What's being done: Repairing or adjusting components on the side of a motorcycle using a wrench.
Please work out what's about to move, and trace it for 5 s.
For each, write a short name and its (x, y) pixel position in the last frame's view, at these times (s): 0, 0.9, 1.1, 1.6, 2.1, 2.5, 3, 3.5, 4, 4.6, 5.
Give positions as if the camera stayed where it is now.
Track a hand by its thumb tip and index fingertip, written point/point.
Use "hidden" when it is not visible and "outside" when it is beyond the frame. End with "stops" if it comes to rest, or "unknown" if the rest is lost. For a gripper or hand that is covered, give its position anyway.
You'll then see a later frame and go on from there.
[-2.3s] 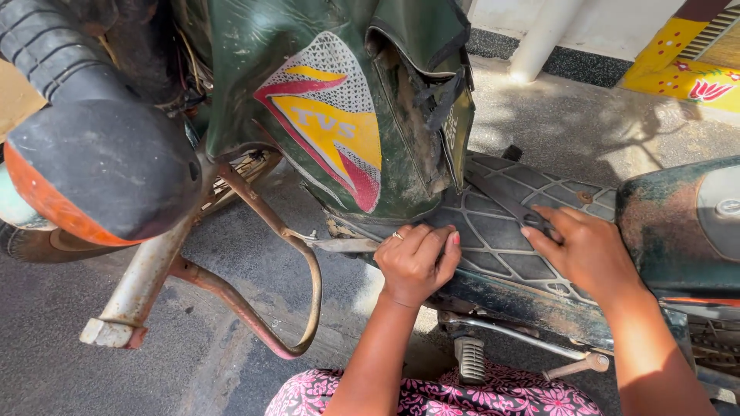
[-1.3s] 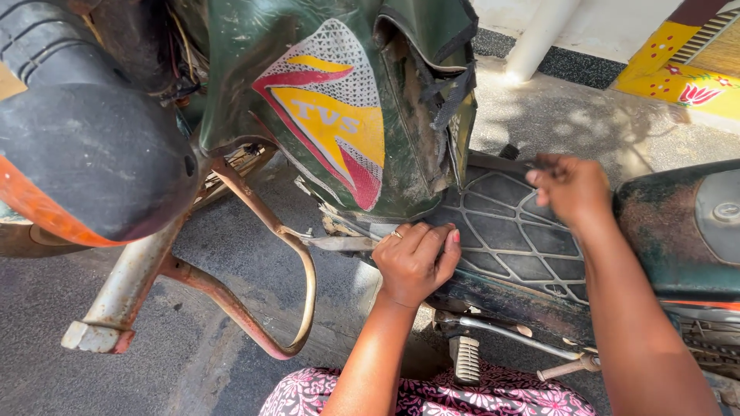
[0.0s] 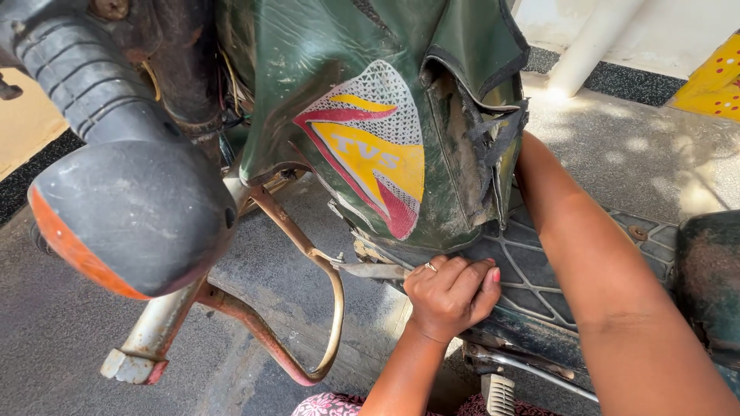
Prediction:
dark flat metal wrench: hidden hidden hidden hidden hidden hidden (542, 204) (539, 217) (529, 233) (518, 235) (539, 176)
right hand: (505, 153)/(502, 144) (512, 176)/(507, 169) (513, 173)/(509, 167) (486, 107)/(481, 104) (487, 95)/(479, 97) (532, 108)/(521, 92) (562, 233)/(573, 213) (551, 241)/(562, 225) (528, 257)/(547, 236) (511, 253)/(535, 241) (566, 174)/(576, 163)

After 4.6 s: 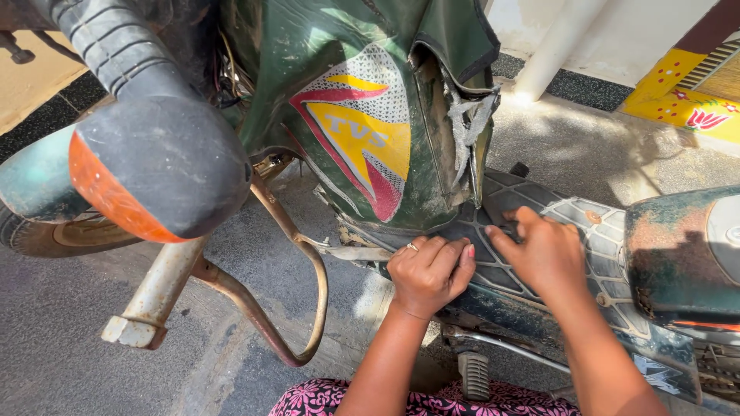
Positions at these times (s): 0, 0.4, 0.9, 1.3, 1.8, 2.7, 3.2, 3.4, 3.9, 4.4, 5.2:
dark flat metal wrench: (495, 215) (514, 164) hidden hidden hidden (506, 211) (504, 195) stops
right hand: (489, 232)/(511, 221) (538, 161)/(546, 152) (479, 104)/(476, 99) (490, 84)/(483, 82) (477, 62)/(466, 65) (536, 230)/(543, 198) (539, 209)/(530, 206) (538, 206)/(529, 204) (535, 206)/(526, 205) (540, 206)/(529, 205) (521, 216)/(533, 203)

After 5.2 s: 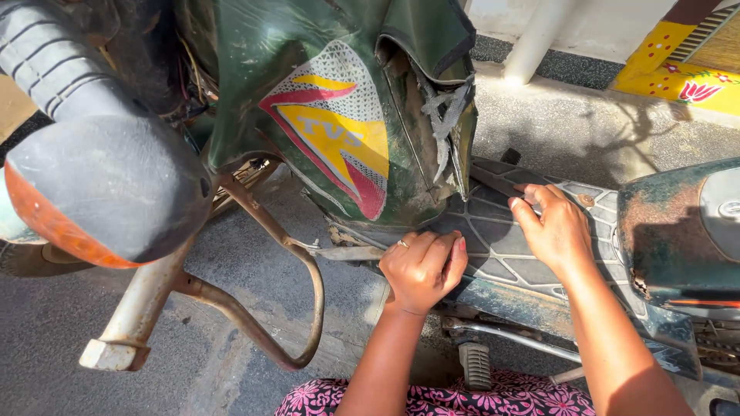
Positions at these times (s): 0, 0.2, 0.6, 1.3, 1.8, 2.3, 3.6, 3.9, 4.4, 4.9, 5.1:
dark flat metal wrench: (497, 183) (496, 183) (487, 205) (500, 164) hidden hidden hidden hidden hidden hidden hidden
right hand: (512, 203)/(524, 189) (510, 204)/(520, 191) (482, 220)/(500, 202) (533, 176)/(531, 149) (466, 100)/(464, 97) (471, 108)/(469, 105) (472, 115)/(468, 114) (457, 99)/(453, 99) (481, 108)/(475, 106) (469, 102)/(465, 100) (476, 91)/(471, 85)

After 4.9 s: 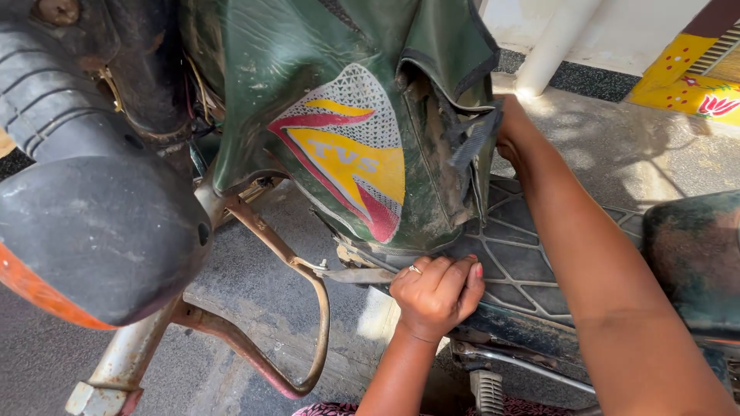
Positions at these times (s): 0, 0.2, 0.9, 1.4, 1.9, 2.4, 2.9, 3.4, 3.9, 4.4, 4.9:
dark flat metal wrench: hidden hidden (501, 159) (513, 170) (516, 179) (502, 149) hidden hidden hidden (509, 162) (501, 163)
right hand: (479, 116)/(474, 113) (486, 104)/(480, 98) (527, 148)/(521, 132) (544, 163)/(542, 148) (544, 178)/(550, 166) (519, 135)/(521, 123) (479, 110)/(476, 104) (497, 101)/(490, 91) (493, 100)/(485, 87) (550, 149)/(550, 138) (538, 152)/(538, 140)

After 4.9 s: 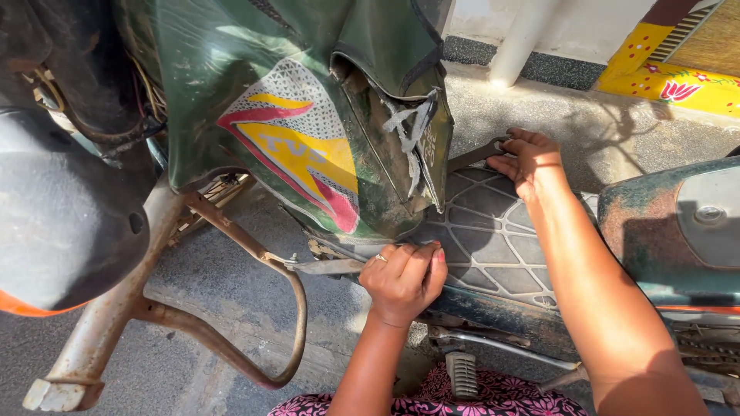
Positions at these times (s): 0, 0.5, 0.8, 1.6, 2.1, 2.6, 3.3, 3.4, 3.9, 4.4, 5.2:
right hand: (510, 143)/(510, 131) (505, 142)/(504, 131) (502, 140)/(500, 132) (430, 109)/(430, 102) (422, 91)/(417, 82) (513, 134)/(514, 120) (501, 137)/(503, 125) (501, 138)/(502, 125) (499, 138)/(500, 126) (497, 139)/(498, 127) (424, 112)/(419, 100)

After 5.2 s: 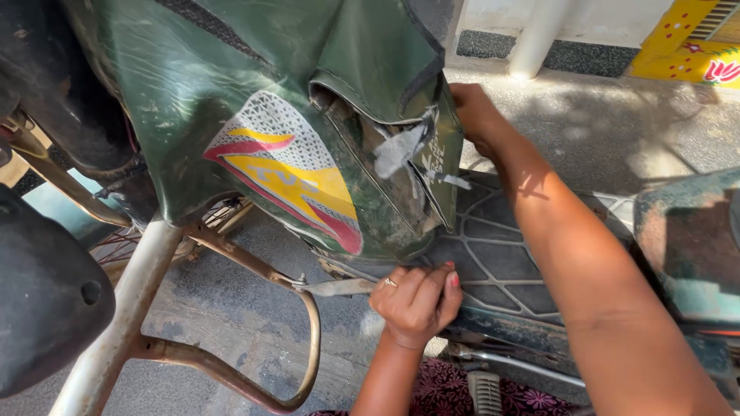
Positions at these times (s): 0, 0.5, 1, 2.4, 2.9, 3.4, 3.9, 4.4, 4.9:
dark flat metal wrench: hidden hidden (488, 152) hidden (468, 112) (490, 161) (486, 161) (484, 163) hidden
right hand: (435, 117)/(430, 104) (442, 84)/(432, 71) (528, 139)/(527, 127) (434, 99)/(428, 88) (478, 92)/(476, 72) (526, 143)/(525, 129) (522, 144)/(524, 132) (517, 145)/(518, 132) (440, 114)/(430, 101)

